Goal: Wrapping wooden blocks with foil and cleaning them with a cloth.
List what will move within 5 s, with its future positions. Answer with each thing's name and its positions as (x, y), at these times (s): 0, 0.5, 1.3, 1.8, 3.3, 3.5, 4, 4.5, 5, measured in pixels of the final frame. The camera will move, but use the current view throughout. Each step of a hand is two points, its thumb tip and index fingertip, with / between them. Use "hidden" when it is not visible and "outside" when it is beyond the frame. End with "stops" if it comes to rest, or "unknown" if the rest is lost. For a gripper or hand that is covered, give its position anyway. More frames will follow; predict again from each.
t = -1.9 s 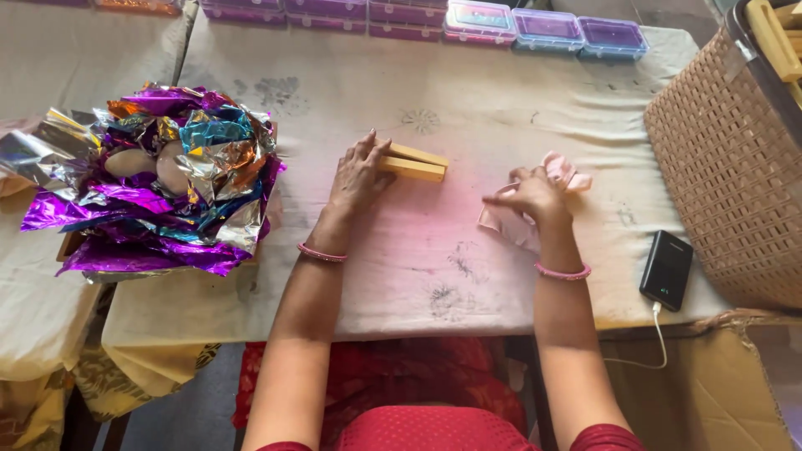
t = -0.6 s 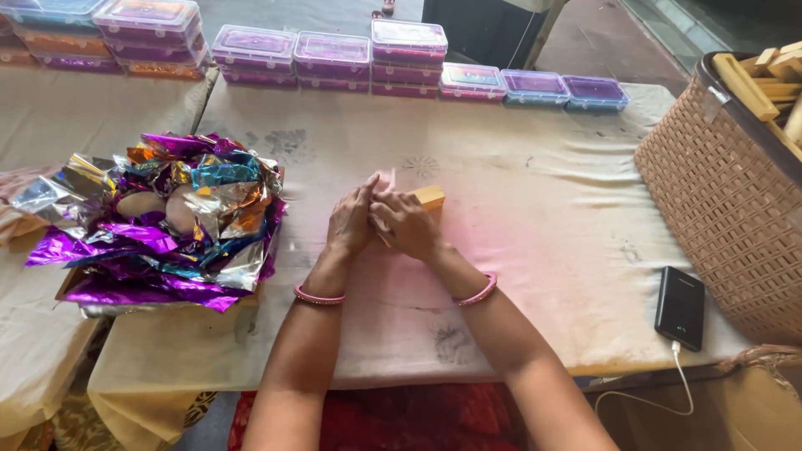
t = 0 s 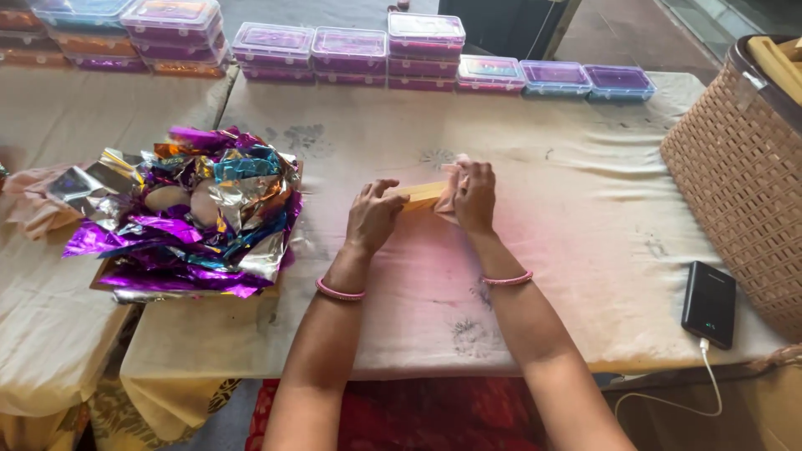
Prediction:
pink cloth: (451, 190) (421, 192) (441, 192) (419, 203) (426, 199) (445, 192) (423, 201) (432, 193) (490, 181)
slotted wooden block: (420, 202) (420, 206) (421, 211) (444, 205) (438, 207) (424, 221) (440, 209) (424, 213) (460, 190)
left hand: (401, 209)/(405, 199) (404, 217)/(404, 197) (410, 228)/(401, 191) (407, 225)/(405, 189) (413, 228)/(394, 175) (423, 239)/(397, 176) (419, 236)/(393, 173) (414, 231)/(386, 170) (393, 202)/(387, 190)
right hand: (455, 177)/(458, 166) (415, 212)/(415, 191) (419, 220)/(419, 210) (414, 224)/(406, 210) (407, 222)/(399, 207) (424, 202)/(431, 187) (415, 221)/(406, 213) (433, 207)/(427, 204) (473, 192)/(468, 173)

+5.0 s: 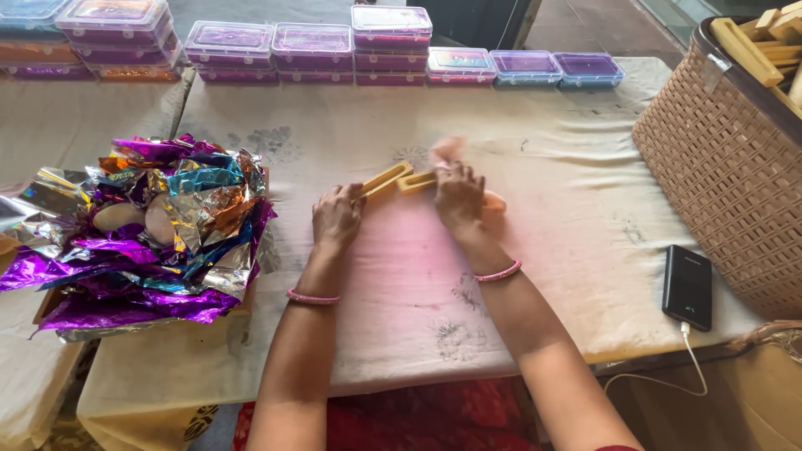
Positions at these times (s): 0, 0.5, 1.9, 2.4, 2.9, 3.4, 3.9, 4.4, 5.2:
pink cloth: (461, 170) (405, 178) (436, 179) (416, 184) (371, 160) (446, 166) (422, 138) (401, 164) (396, 179)
slotted wooden block: (382, 180) (398, 178) (398, 189) (397, 187) (385, 153) (418, 190) (405, 203) (385, 173) (379, 170)
slotted wooden block: (429, 179) (474, 162) stops
left hand: (365, 197)/(359, 185) (376, 193)/(370, 180) (388, 207)/(378, 163) (389, 208)/(378, 159) (362, 173)/(379, 167) (411, 192)/(412, 178) (392, 185)/(406, 187) (370, 177)/(390, 169) (347, 168)/(391, 167)
right hand: (445, 182)/(439, 164) (396, 198)/(385, 179) (408, 188)/(402, 165) (392, 207)/(379, 186) (385, 205)/(381, 173) (445, 156)/(448, 149) (401, 185)/(406, 160) (390, 199)/(394, 181) (389, 220)/(377, 212)

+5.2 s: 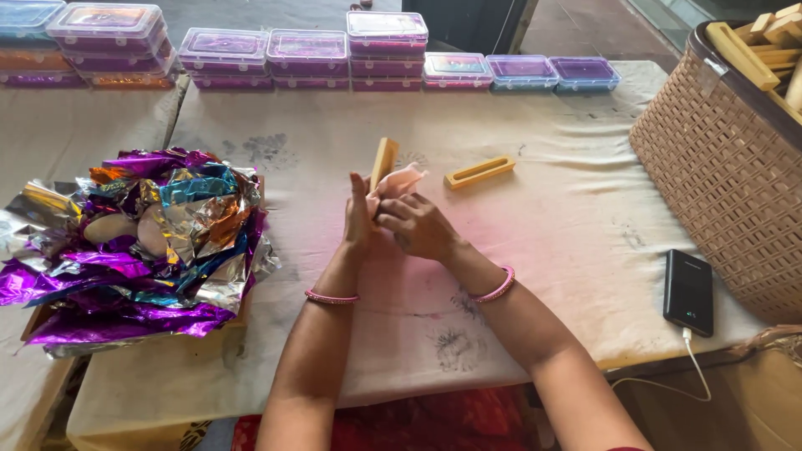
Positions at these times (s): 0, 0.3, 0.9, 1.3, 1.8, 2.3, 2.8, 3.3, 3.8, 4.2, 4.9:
pink cloth: (399, 184) (408, 180) (391, 173) (394, 174) (424, 148) (413, 168) (389, 198) (412, 179) (412, 178) (399, 194) (403, 162)
slotted wooden block: (381, 175) (388, 179) (388, 188) (381, 182) (395, 193) (389, 200) (371, 178) (390, 192) (388, 194) (371, 185) (381, 201)
left hand: (347, 174)/(393, 171) (364, 177)/(401, 180) (377, 183)/(391, 188) (372, 180)/(389, 188) (375, 178)/(399, 192) (382, 184)/(382, 169) (367, 177)/(379, 175) (382, 182)/(397, 183) (382, 185)/(391, 182) (362, 178)/(374, 175) (370, 184)/(388, 188)
right hand: (391, 227)/(379, 218) (397, 208)/(386, 203) (403, 197)/(387, 179) (405, 204)/(390, 176) (420, 195)/(410, 158) (399, 204)/(388, 176) (392, 218)/(382, 196) (399, 201)/(402, 178) (400, 196)/(399, 173) (385, 227)/(373, 215) (406, 206)/(383, 174)

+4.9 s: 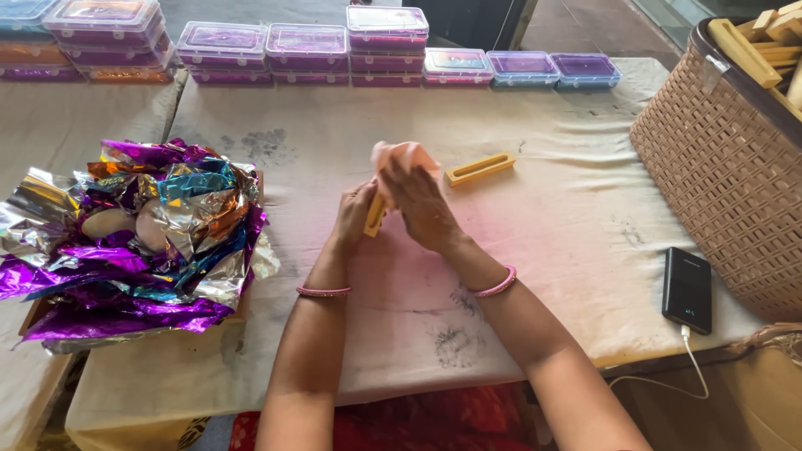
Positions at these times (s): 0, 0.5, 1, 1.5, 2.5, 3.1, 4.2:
pink cloth: (403, 159) (382, 203) (414, 178) (419, 161) (388, 176) (406, 166) (392, 225)
slotted wooden block: (381, 198) (379, 182) (385, 188) (390, 190) (378, 181) (386, 179) (383, 175)
left hand: (370, 181)/(388, 185) (366, 178)/(381, 181) (375, 182)/(384, 175) (389, 186)/(390, 171) (349, 172)/(377, 164) (380, 179)/(383, 161) (371, 176)/(375, 157)
right hand: (406, 203)/(383, 171) (384, 234)/(376, 222) (396, 211)/(385, 196) (423, 188)/(416, 158) (393, 220)/(382, 184) (408, 192)/(402, 166) (380, 227)/(379, 214)

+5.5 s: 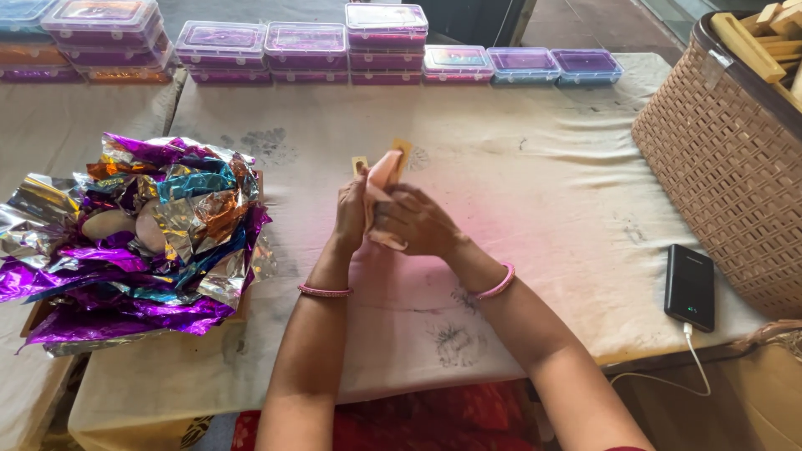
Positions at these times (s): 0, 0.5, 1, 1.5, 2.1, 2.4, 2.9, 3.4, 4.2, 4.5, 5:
pink cloth: (382, 190) (397, 163) (392, 180) (383, 193) (383, 194) (409, 190) (377, 193) (408, 180) (393, 172) (419, 145) (376, 171)
slotted wooden block: (362, 182) (361, 185) (343, 182) stops
slotted wooden block: (392, 175) (399, 191) (383, 185) (380, 180) (377, 183) (388, 192) (369, 177) (382, 187) (372, 178) (387, 204) (377, 172)
left hand: (362, 173)/(381, 165) (373, 178)/(394, 169) (369, 171)/(381, 165) (358, 170)/(375, 164) (362, 170)/(377, 168) (386, 181)/(389, 178) (355, 168)/(368, 167) (375, 179)/(382, 174) (364, 175)/(368, 159) (378, 174)/(398, 185) (355, 170)/(377, 162)
right hand: (378, 230)/(376, 219) (386, 218)/(388, 200) (387, 213)/(382, 200) (382, 229)/(371, 220) (387, 227)/(375, 217) (412, 186)/(407, 176) (379, 229)/(377, 217) (411, 178)/(410, 160) (393, 199)/(383, 185) (399, 187)/(395, 161) (381, 212)/(369, 190)

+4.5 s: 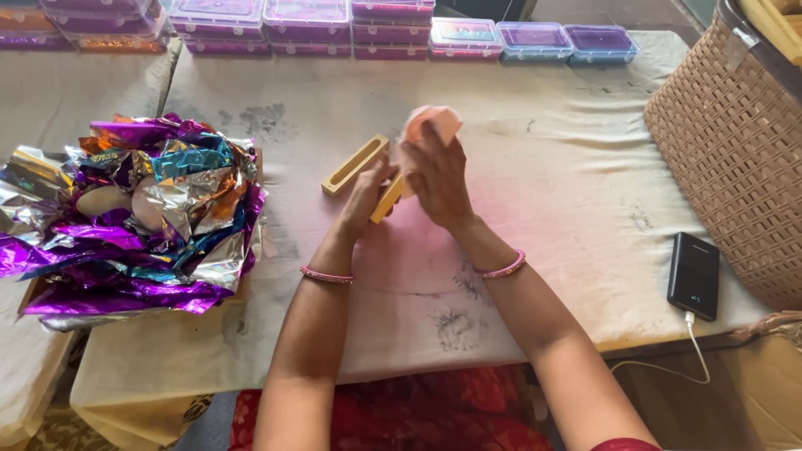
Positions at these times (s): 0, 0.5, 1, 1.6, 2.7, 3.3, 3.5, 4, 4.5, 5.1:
pink cloth: (429, 128) (382, 154) (445, 151) (448, 152) (407, 152) (422, 124) (427, 149) (398, 177) (454, 122) (392, 190)
slotted wooden block: (393, 189) (384, 155) (405, 175) (405, 179) (387, 173) (388, 182) (401, 176) (371, 151) (408, 167) (393, 137)
left hand: (384, 157)/(404, 169) (361, 153)/(383, 144) (402, 168)/(403, 150) (404, 174)/(404, 154) (379, 153)/(397, 153) (377, 156)/(398, 174) (408, 172)/(407, 161) (374, 149)/(344, 122) (409, 182)/(405, 153) (383, 156)/(388, 140)
right hand: (407, 171)/(403, 144) (387, 197)/(375, 174) (441, 152)/(442, 144) (449, 147)/(452, 142) (402, 180)/(400, 166) (399, 172)/(396, 144) (424, 148)/(425, 146) (387, 189)/(394, 172) (428, 156)/(429, 144) (389, 180)/(393, 173)

